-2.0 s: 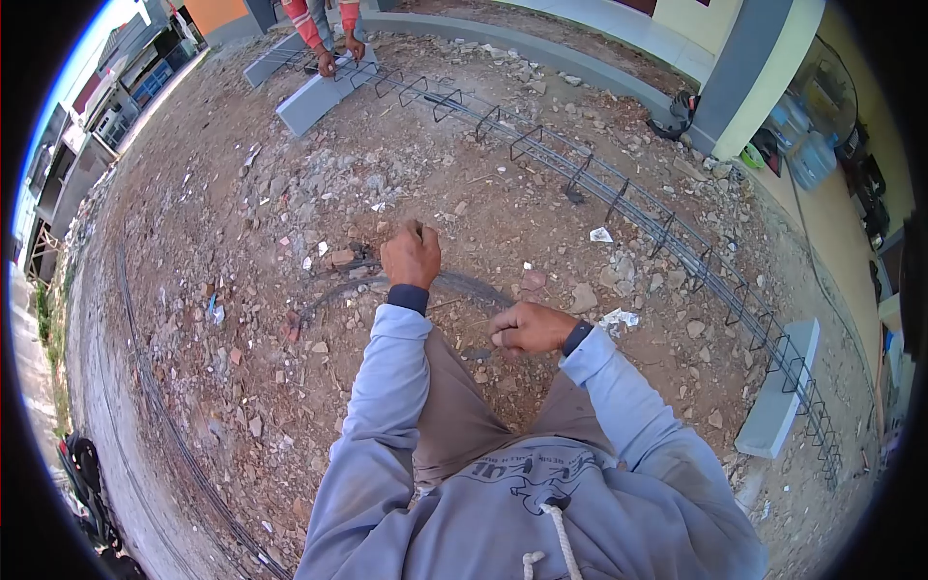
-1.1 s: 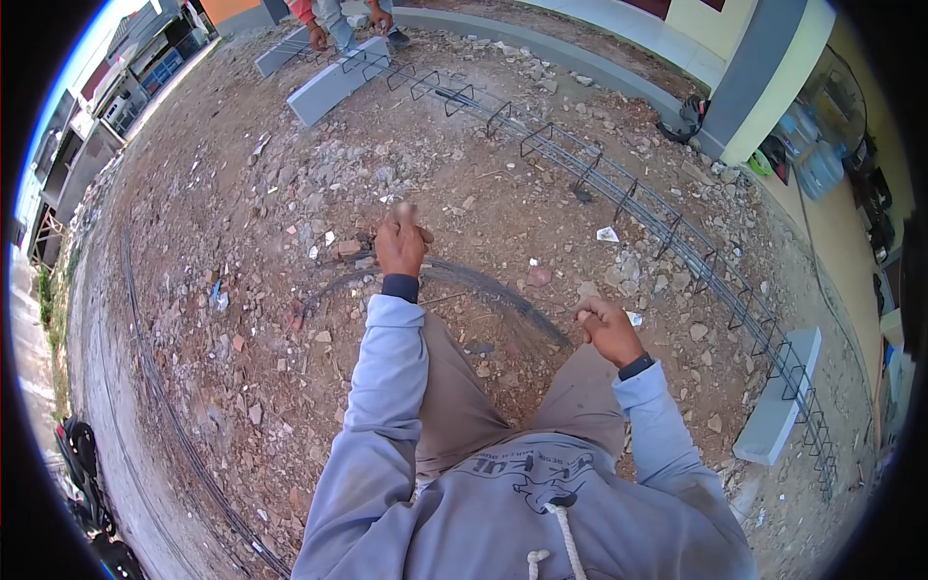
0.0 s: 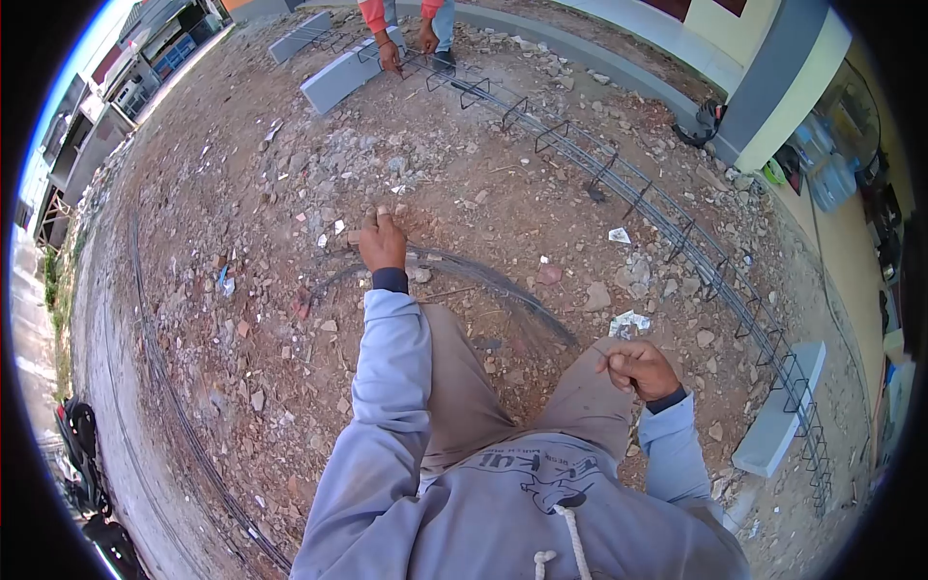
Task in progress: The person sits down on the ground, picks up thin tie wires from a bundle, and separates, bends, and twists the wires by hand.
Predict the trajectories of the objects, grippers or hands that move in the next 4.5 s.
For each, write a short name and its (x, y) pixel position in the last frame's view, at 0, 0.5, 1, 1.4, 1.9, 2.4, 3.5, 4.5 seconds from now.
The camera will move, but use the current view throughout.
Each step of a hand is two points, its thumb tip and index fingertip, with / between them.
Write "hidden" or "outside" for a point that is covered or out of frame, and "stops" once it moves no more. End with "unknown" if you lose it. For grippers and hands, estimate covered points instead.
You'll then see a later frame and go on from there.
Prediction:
bunch of thin tie wires: (510, 302) (505, 333) (535, 353) (579, 347) (635, 381) (619, 427) (659, 413) (572, 328)
left hand: (379, 208)/(381, 216) (384, 209)/(386, 222) (389, 207)/(390, 215) (371, 209)/(362, 211) (346, 226)/(355, 224) (337, 225)/(337, 217) (430, 191)/(432, 191) (530, 331)/(529, 335)
right hand: (615, 360)/(604, 369) (593, 426)/(588, 426) (609, 394)/(603, 393) (645, 374)/(638, 377) (668, 396)/(658, 401) (638, 450)/(629, 456) (674, 431)/(672, 424) (603, 332)/(597, 326)

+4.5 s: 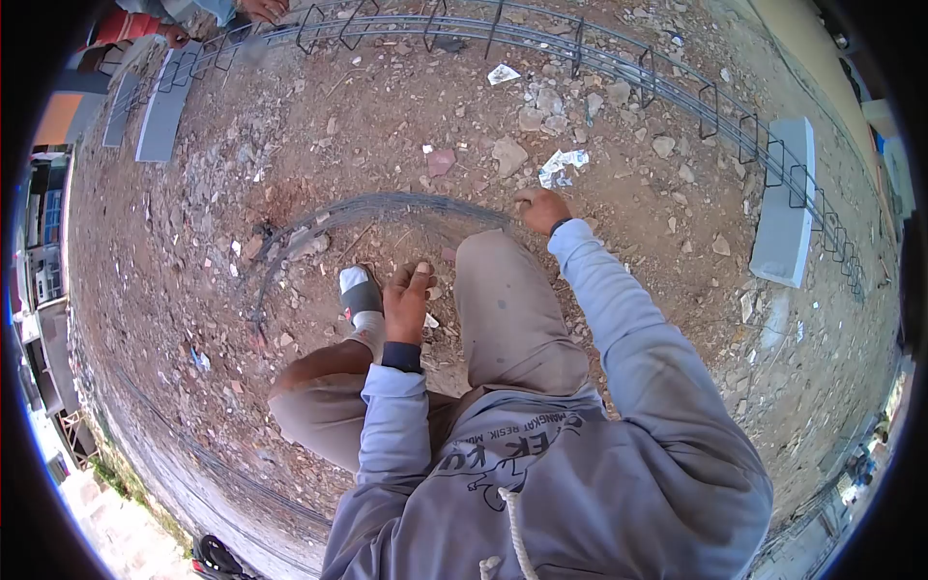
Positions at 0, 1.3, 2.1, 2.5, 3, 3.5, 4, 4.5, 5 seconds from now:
bunch of thin tie wires: (486, 217) (385, 227) (378, 254) (358, 249) (287, 244) (292, 247) (315, 264) (344, 284) (354, 269)
left hand: (422, 265)/(428, 266) (380, 239)/(377, 245) (356, 266)/(354, 275) (340, 245)/(350, 241) (246, 235)/(252, 221) (211, 218)/(223, 197) (248, 225)/(257, 206) (248, 225)/(257, 205) (241, 234)/(252, 217)
right hand: (525, 204)/(515, 199) (387, 226)/(384, 217) (385, 246)/(389, 243) (356, 252)/(362, 252) (285, 244)/(292, 255) (304, 248)/(307, 261) (338, 269)/(333, 283) (390, 330)/(392, 324) (417, 296)/(413, 305)

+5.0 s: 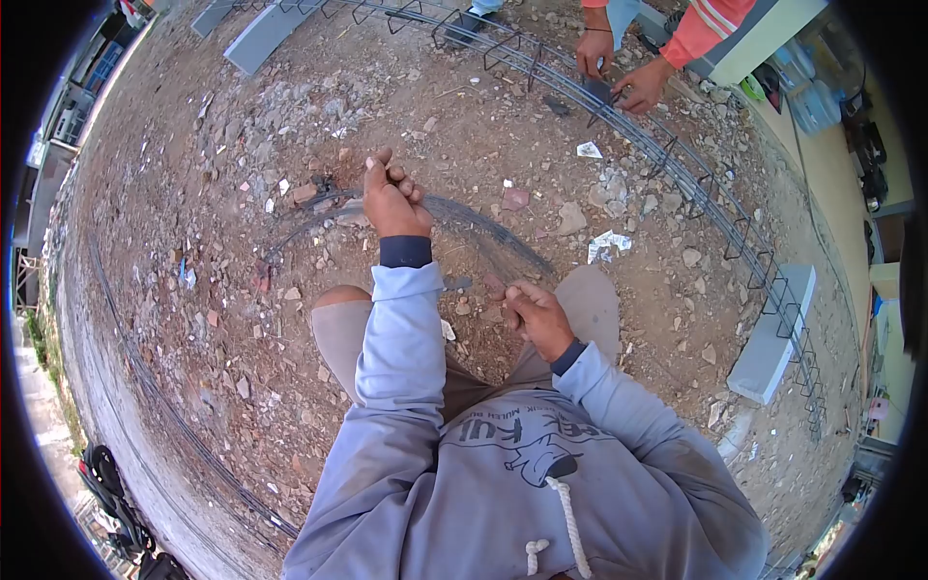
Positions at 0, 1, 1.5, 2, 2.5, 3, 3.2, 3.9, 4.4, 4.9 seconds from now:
bunch of thin tie wires: (467, 244) (472, 234) (476, 237) (476, 233) (475, 231) (474, 250) (473, 249) (462, 248) (494, 247) (495, 261)
left hand: (372, 161)/(388, 153) (438, 169)/(448, 166) (424, 167)/(432, 160) (433, 169)/(441, 169) (440, 170)/(449, 165) (404, 170)/(413, 165) (411, 172)/(423, 172) (408, 177)/(422, 179) (482, 185)/(484, 200) (497, 198)/(486, 217)
right hand: (510, 289)/(496, 297) (494, 253)/(484, 259) (511, 259)/(495, 263) (510, 246)/(496, 249) (493, 250)/(486, 250) (516, 287)/(510, 293) (514, 288)/(509, 290) (485, 276)/(475, 284) (510, 266)/(505, 272) (509, 289)/(505, 295)

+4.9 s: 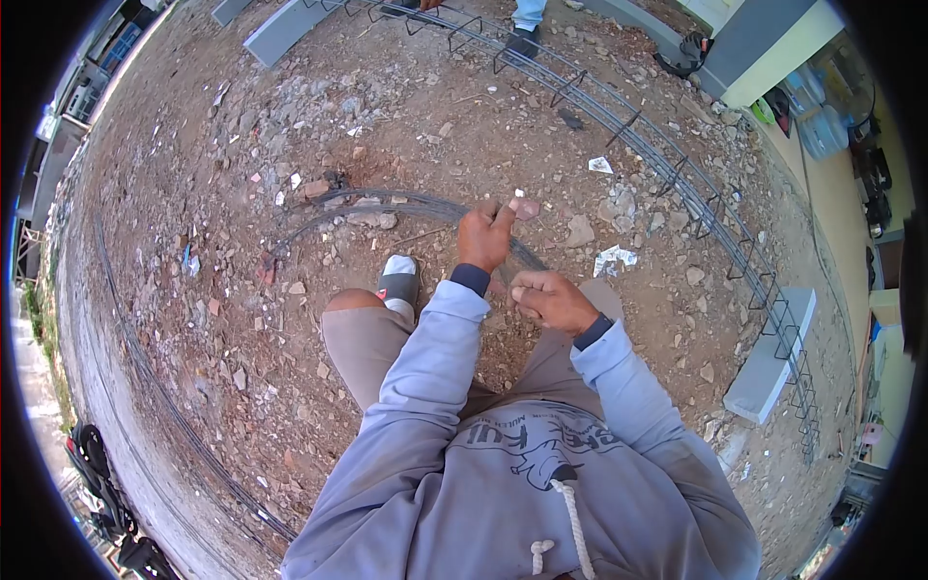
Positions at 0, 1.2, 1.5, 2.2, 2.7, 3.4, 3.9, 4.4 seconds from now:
bunch of thin tie wires: (508, 267) (517, 272) (525, 270) (511, 288) (513, 282) (521, 254) (520, 238) (525, 260)
left hand: (513, 205)/(501, 223) (503, 203)/(497, 218) (503, 201)/(491, 217) (492, 198)/(482, 211) (480, 195)/(471, 206) (474, 196)/(466, 203) (483, 198)/(473, 207) (480, 198)/(476, 207)
right hand: (520, 295)/(516, 300) (538, 294)/(534, 307) (550, 294)/(555, 292) (537, 342)/(536, 354) (546, 330)/(547, 337) (561, 287)/(568, 273) (554, 246)/(553, 242) (569, 293)/(563, 301)

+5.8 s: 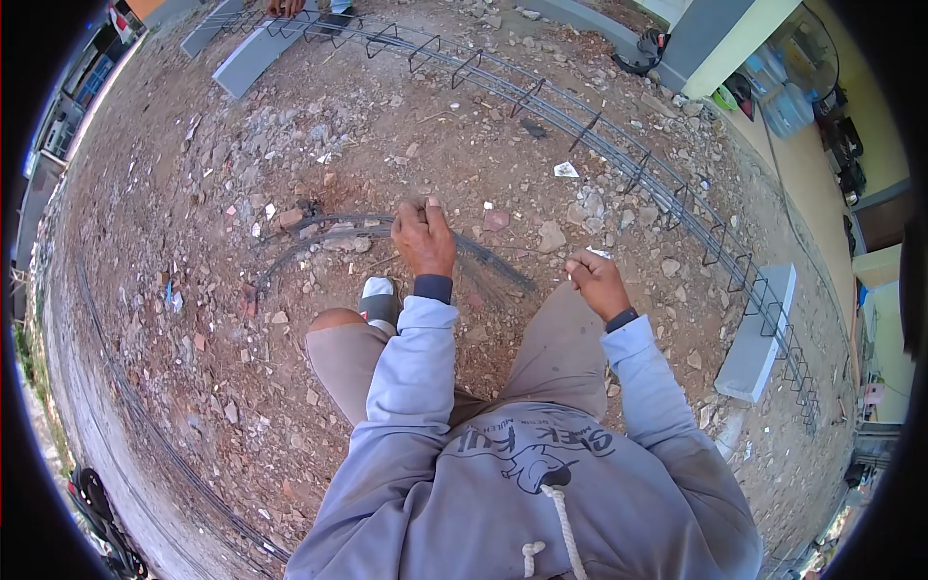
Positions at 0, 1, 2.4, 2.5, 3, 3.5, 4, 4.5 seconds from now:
bunch of thin tie wires: (508, 246) (460, 295) (451, 297) (456, 302) (489, 252) (502, 250) (490, 245) (513, 262)
left hand: (433, 202)/(428, 208) (380, 196)/(383, 197) (358, 204)/(367, 207) (363, 199)/(371, 204) (370, 197)/(378, 206) (428, 203)/(430, 218) (469, 218)/(462, 226) (492, 233)/(487, 236)
right hand: (569, 266)/(563, 271) (525, 361)/(524, 362) (529, 366)/(535, 374) (539, 381)/(541, 392) (581, 269)/(581, 266) (555, 270)/(560, 246) (512, 255)/(510, 249) (535, 276)/(532, 271)

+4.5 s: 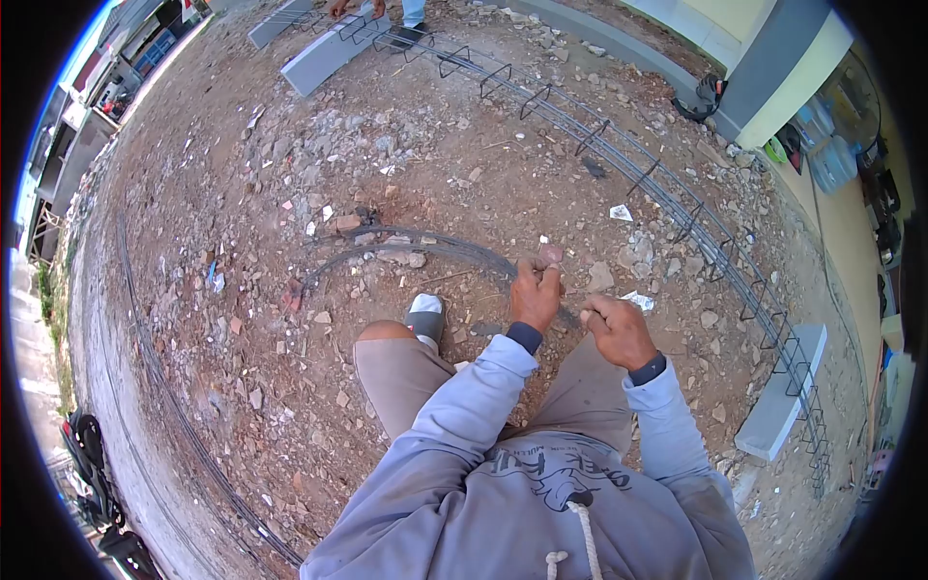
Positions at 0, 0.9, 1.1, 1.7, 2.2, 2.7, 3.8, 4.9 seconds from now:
bunch of thin tie wires: (568, 300) (585, 309) (588, 308) (577, 301) (560, 306) (551, 317) (566, 322) (607, 351)
left hand: (552, 269)/(546, 272) (559, 276)/(545, 271) (565, 285)/(552, 281) (530, 265)/(521, 262) (497, 251)/(488, 253) (465, 240)/(461, 245) (463, 236)/(463, 246) (444, 240)/(439, 246)
right hand: (588, 316)/(586, 311) (623, 312)/(619, 319) (613, 316)/(613, 316) (607, 313)/(606, 311) (611, 321)/(606, 328) (627, 352)/(620, 360) (656, 375)/(646, 379) (682, 384)/(672, 386)

